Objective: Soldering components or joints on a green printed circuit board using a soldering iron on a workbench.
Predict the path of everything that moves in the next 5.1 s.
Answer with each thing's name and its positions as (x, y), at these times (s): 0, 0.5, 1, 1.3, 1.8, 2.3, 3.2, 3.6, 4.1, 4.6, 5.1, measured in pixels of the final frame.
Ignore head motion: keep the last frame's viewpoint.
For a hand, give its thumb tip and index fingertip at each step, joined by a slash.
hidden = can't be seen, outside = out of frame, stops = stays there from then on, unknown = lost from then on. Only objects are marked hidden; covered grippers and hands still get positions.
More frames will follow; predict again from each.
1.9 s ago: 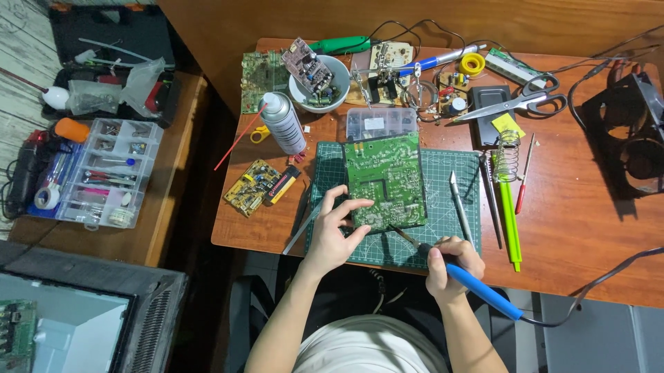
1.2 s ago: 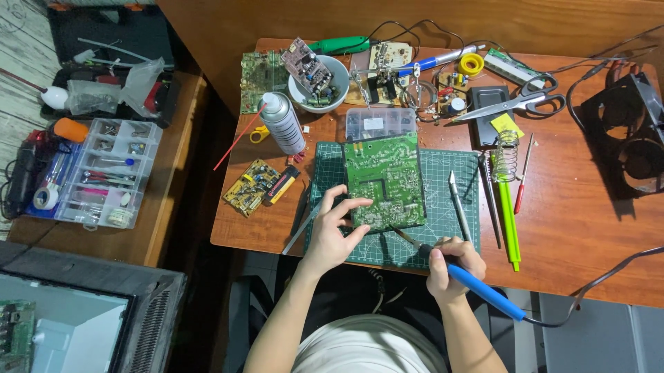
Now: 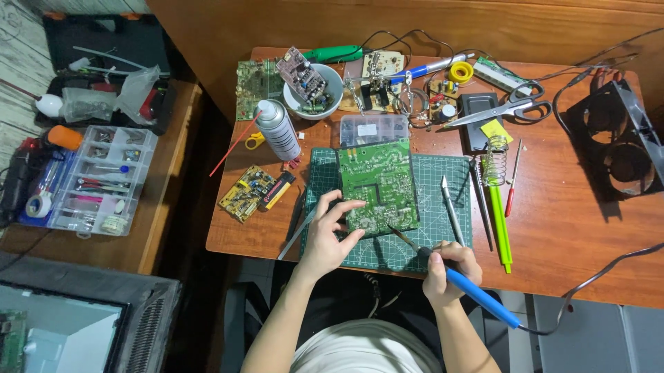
blue-handled soldering iron with black collar: (454, 277) (454, 274) (454, 274) (454, 275) (434, 270) (430, 274) stops
left hand: (362, 230)/(364, 203) (361, 227)/(365, 202) (354, 223)/(361, 198) (345, 218)/(358, 192) (348, 220)/(353, 188) (350, 233)/(349, 192) (353, 238)/(353, 195) (352, 237)/(359, 198) (354, 238)/(360, 200) stops
right hand: (437, 250)/(437, 257) (439, 247)/(439, 253) (437, 247)/(438, 254) (438, 249)/(439, 255) (417, 245)/(418, 252) (410, 250)/(412, 259) stops

